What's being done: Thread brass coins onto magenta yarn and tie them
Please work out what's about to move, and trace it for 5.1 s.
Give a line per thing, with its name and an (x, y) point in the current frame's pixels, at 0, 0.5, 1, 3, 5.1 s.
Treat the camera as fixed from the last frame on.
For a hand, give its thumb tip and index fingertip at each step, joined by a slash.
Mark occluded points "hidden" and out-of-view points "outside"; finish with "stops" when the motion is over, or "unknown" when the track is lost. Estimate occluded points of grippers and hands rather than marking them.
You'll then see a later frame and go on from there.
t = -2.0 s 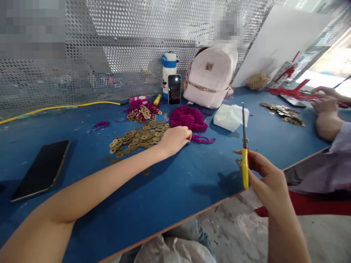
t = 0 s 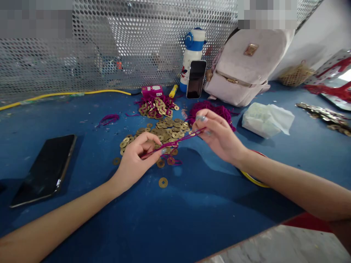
strand of magenta yarn: (174, 142) (179, 150) (172, 164) (119, 82) (133, 165)
left hand: (164, 150)/(159, 146) (160, 146)/(163, 143) (164, 144)/(170, 143) unknown
right hand: (199, 119)/(200, 120) (194, 122)/(189, 124) (199, 132)/(206, 146) (207, 105)/(217, 117) (183, 140)/(182, 139)

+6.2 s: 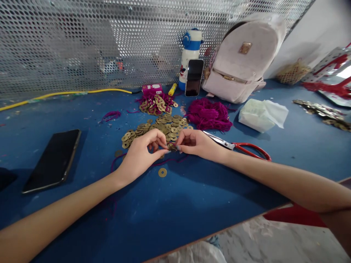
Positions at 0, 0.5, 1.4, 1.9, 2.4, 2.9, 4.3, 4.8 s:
left hand: (167, 150)/(166, 147) (168, 151)/(166, 146) (164, 148)/(160, 143) (163, 147)/(158, 141) (164, 150)/(163, 145) (168, 151)/(171, 144) (172, 154)/(173, 151) (171, 153)/(173, 147)
right hand: (176, 149)/(179, 146) (178, 141)/(169, 145) (177, 145)/(164, 142) (177, 146)/(164, 141) (174, 152)/(165, 147) (174, 149)/(170, 149) (175, 147)/(168, 153) (177, 146)/(170, 150)

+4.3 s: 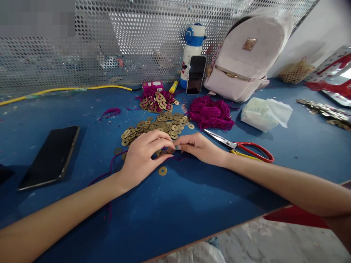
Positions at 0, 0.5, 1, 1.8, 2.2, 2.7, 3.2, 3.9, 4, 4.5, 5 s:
left hand: (172, 152)/(173, 150) (172, 151)/(174, 145) (171, 149)/(172, 145) (171, 150)/(167, 155) (172, 150)/(168, 155) (168, 147)/(167, 151) (169, 150)/(167, 154) (163, 142)/(164, 143) (162, 143)/(164, 143) (163, 142)/(167, 142) (161, 139)/(167, 140)
right hand: (176, 146)/(168, 152) (178, 144)/(170, 148) (179, 143)/(172, 147) (176, 150)/(171, 151) (176, 148)/(172, 151) (185, 134)/(180, 139) (192, 145)/(188, 144) (185, 143)/(186, 145) (185, 142)/(185, 144) (182, 147)/(178, 149) (181, 147)/(182, 149)

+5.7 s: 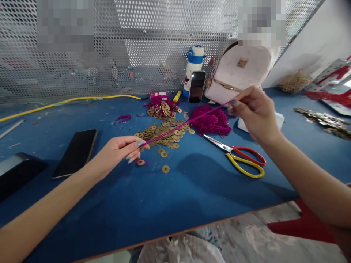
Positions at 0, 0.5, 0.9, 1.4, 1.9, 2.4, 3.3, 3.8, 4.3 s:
strand of magenta yarn: (185, 123) (188, 135) (187, 142) (169, 160) (168, 159) (166, 161) (164, 156) (178, 163) (177, 158)
brass coin: (140, 162) (126, 153) (129, 150) (146, 155) (161, 159) (160, 157) (165, 167) hidden hidden
left hand: (144, 142)/(148, 148) (127, 152)/(131, 148) (129, 149)/(129, 143) (165, 162)/(167, 157) (164, 158)/(160, 156) (162, 155)/(157, 154) (166, 163)/(158, 161) (165, 211)/(167, 219) (161, 196)/(173, 175)
right hand: (230, 104)/(236, 103) (252, 122)/(256, 119) (248, 135)/(246, 135) (171, 159)/(165, 159) (174, 158)/(173, 158) (171, 171)/(169, 172) (176, 158)/(161, 153) (191, 124)/(185, 125) (195, 115)/(196, 128)

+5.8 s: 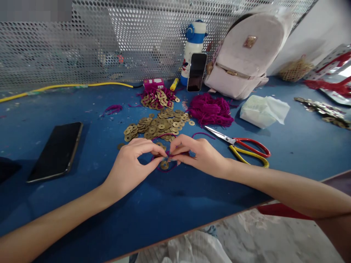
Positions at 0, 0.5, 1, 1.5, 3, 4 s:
strand of magenta yarn: (168, 156) (170, 157) (165, 155) (162, 153) (168, 159) (169, 158)
brass coin: (165, 165) (165, 165) (165, 165) (165, 165) (180, 141) hidden
left hand: (163, 155)/(164, 158) (162, 157)/(167, 156) (158, 151)/(159, 152) (158, 151)/(159, 152) (158, 151)/(160, 152) (163, 154)/(169, 152)
right hand: (172, 160)/(172, 154) (172, 161)/(175, 153) (172, 160)/(170, 161) (167, 167)/(164, 164) (178, 139)/(176, 140) (171, 159)/(172, 159)

